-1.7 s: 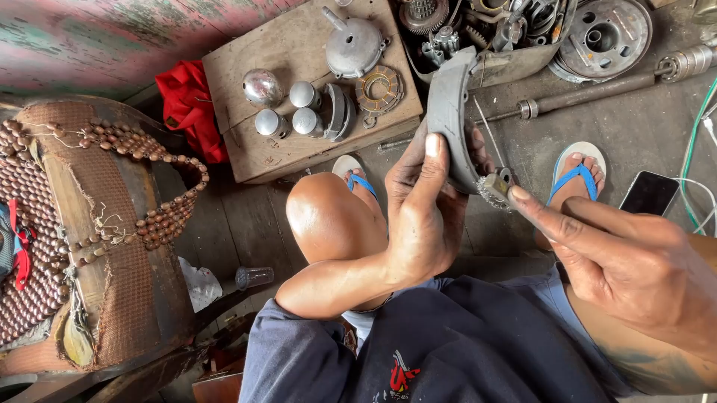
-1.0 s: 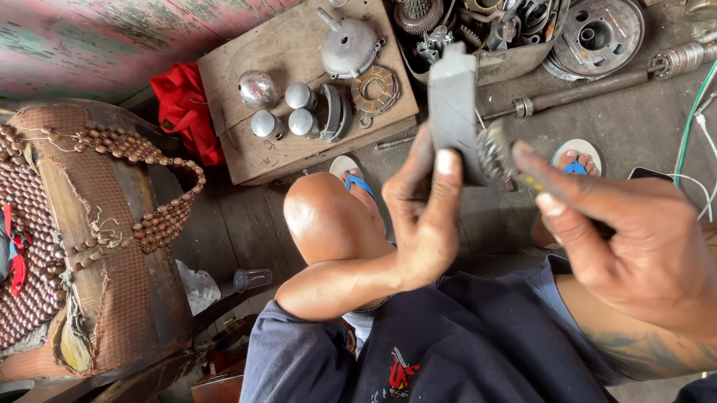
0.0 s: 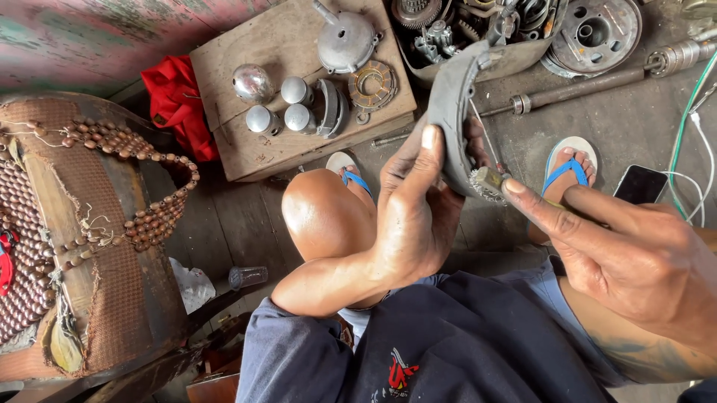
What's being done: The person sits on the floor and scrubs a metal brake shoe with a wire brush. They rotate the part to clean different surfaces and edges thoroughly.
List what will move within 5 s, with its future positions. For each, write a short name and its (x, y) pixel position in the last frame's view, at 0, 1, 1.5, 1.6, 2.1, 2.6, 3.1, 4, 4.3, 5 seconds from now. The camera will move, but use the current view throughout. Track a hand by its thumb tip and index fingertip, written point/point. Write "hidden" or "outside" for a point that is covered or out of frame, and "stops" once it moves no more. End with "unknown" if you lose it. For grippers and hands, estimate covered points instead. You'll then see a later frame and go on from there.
curved grey metal brake shoe: (448, 115) (488, 135) (408, 100) (404, 96) (420, 109) (423, 108) (423, 104) (449, 111) (440, 109) (481, 120)
yellow-handled wire brush: (501, 188) (563, 141) (495, 182) (498, 185) (519, 189) (502, 193) (493, 187) (503, 182) (504, 180) (553, 158)
left hand: (434, 133)/(468, 117) (480, 185)/(504, 188) (404, 133)/(430, 110) (394, 125)/(429, 106) (402, 106)/(432, 96) (406, 116)/(442, 104) (413, 126)/(442, 105) (439, 149)/(466, 121) (433, 146)/(467, 130) (466, 165)/(489, 166)
right hand: (555, 198)/(519, 185) (586, 169)/(564, 109) (551, 217)/(504, 182) (555, 212)/(514, 180) (581, 215)/(537, 181) (560, 216)/(521, 185) (551, 207)/(510, 181) (560, 213)/(520, 177) (560, 210)/(523, 173) (582, 184)/(563, 138)

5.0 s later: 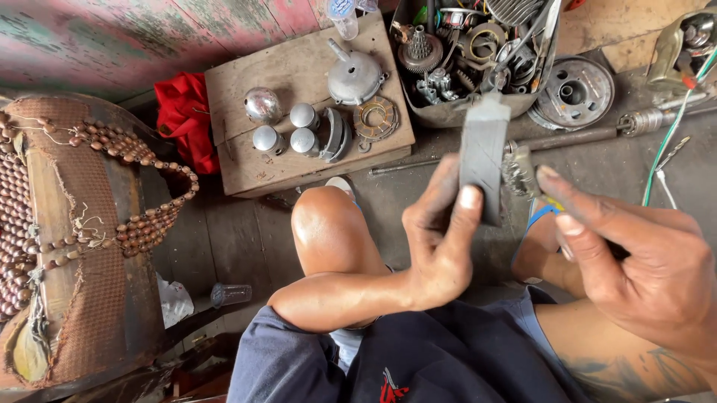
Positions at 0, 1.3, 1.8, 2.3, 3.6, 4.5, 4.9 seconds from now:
curved grey metal brake shoe: (483, 154) (504, 153) (517, 136) (519, 130) (455, 149) (498, 156) (507, 169)
yellow-handled wire brush: (541, 194) hidden (571, 153) hidden (509, 218) (585, 202) (562, 207)
left hand: (469, 191)/(487, 195) (488, 175)/(493, 136) (499, 171)/(510, 136) (500, 166)/(510, 140) (443, 138)/(470, 136) (484, 186)/(510, 174) (498, 204)/(510, 211)

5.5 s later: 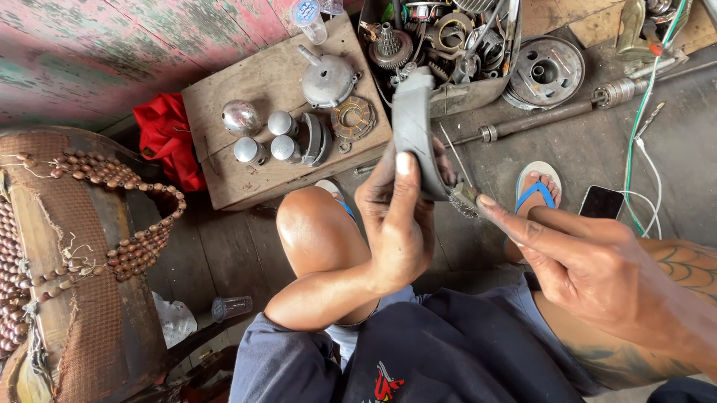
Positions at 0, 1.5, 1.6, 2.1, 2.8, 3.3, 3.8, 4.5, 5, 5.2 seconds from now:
curved grey metal brake shoe: (412, 132) (442, 145) (435, 141) (423, 148) (468, 159) (446, 136) (464, 146) (473, 147) (449, 139) (430, 132)
yellow-handled wire brush: (475, 205) (486, 195) (480, 200) (481, 204) (521, 179) (484, 204) (539, 166) (536, 169) (492, 197) (479, 205)
left hand: (406, 161)/(437, 153) (431, 173)/(462, 171) (427, 170)/(455, 176) (409, 141)/(438, 145) (467, 187)/(480, 191) (440, 160)/(458, 167) (452, 168)/(484, 178) (459, 174)/(479, 195) (436, 163)/(469, 165) (423, 155)/(454, 159)
right hand: (526, 237)/(487, 206) (527, 229)/(498, 198) (523, 232)/(491, 203) (532, 235)/(490, 210) (540, 207)/(525, 159) (511, 235)/(486, 193) (554, 190)/(543, 144) (555, 192)/(546, 148) (526, 232)/(500, 194) (525, 238)/(490, 205)

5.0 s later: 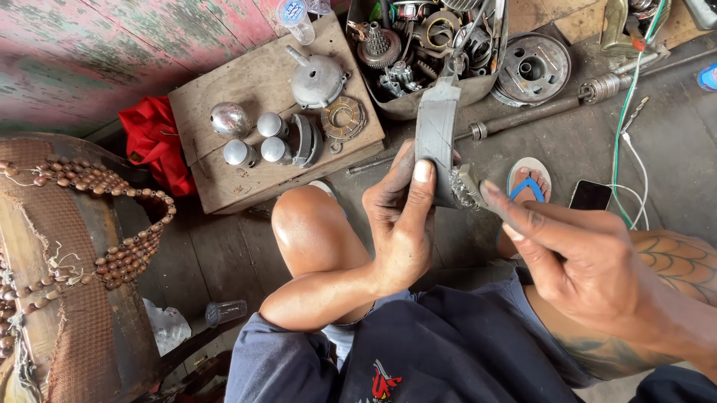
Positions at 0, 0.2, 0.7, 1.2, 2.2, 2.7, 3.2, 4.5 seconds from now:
curved grey metal brake shoe: (436, 140) (417, 133) (395, 129) (403, 135) (400, 131) (445, 149) (452, 151) (433, 136)
yellow-handled wire brush: (481, 196) (468, 204) (461, 203) (464, 197) (462, 197) (504, 179) (508, 175) (471, 199)
left hand: (424, 164)/(457, 165) (411, 156)/(442, 159) (387, 150)/(418, 146) (385, 145)/(419, 138) (400, 161)/(434, 158) (436, 180)/(450, 194) (446, 181)/(462, 190) (419, 139)/(445, 143)
right hand: (515, 230)/(488, 193) (514, 236)/(479, 204) (507, 225)/(470, 200) (510, 219)/(475, 198) (507, 221)/(474, 189) (521, 208)/(507, 163) (527, 202)/(520, 150) (518, 237)/(481, 193)

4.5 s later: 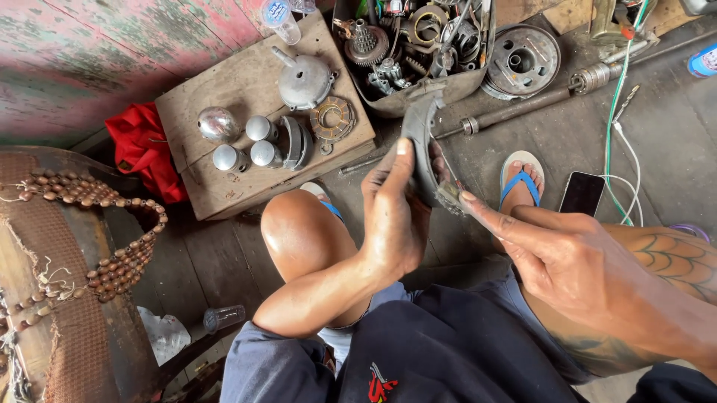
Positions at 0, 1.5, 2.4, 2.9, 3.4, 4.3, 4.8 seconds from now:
curved grey metal brake shoe: (419, 140) (359, 141) (417, 154) (438, 162) stops
yellow-handled wire brush: (459, 203) (456, 200) (461, 196) (493, 160) (503, 148) (494, 175) (498, 201)
left hand: (405, 143)/(431, 146) (339, 129)/(362, 140) (400, 146)/(426, 150) (422, 152)/(441, 165) (417, 154)/(438, 179) (417, 153)/(441, 178) (418, 154)/(437, 184)
right hand: (509, 239)/(469, 196) (512, 215)/(472, 204) (506, 210)/(476, 193) (550, 174)/(505, 165) (567, 175)/(514, 158) (559, 207)/(494, 191) (554, 205)/(490, 199)

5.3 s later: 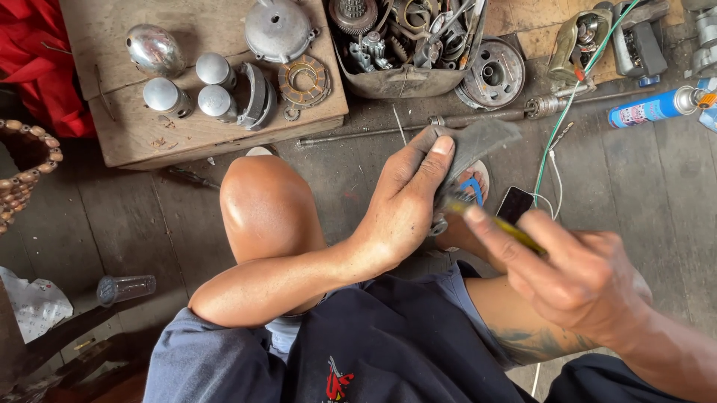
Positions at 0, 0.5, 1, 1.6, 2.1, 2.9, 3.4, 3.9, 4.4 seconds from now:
curved grey metal brake shoe: (462, 159) (464, 160) (460, 156) (453, 157) (430, 138) (431, 104) (429, 108) (410, 119) (466, 164)
yellow-handled wire brush: (487, 221) (490, 220) (525, 163) (525, 150) (591, 195) (457, 183) (441, 185) (563, 205) (526, 185)
left hand: (450, 139)/(463, 172) (449, 142)/(465, 167) (446, 138)/(463, 162) (437, 133)/(467, 145) (424, 98)/(472, 117) (412, 99)/(440, 97) (423, 121)/(474, 117) (383, 74)/(460, 87) (462, 107)/(489, 188)
right hand: (525, 225)/(490, 213) (553, 234)/(483, 213) (596, 209)/(537, 172) (578, 197)/(542, 157) (589, 221)/(600, 167) (511, 214)/(467, 194) (489, 220)/(460, 192) (566, 236)/(565, 181) (535, 199)/(542, 188)

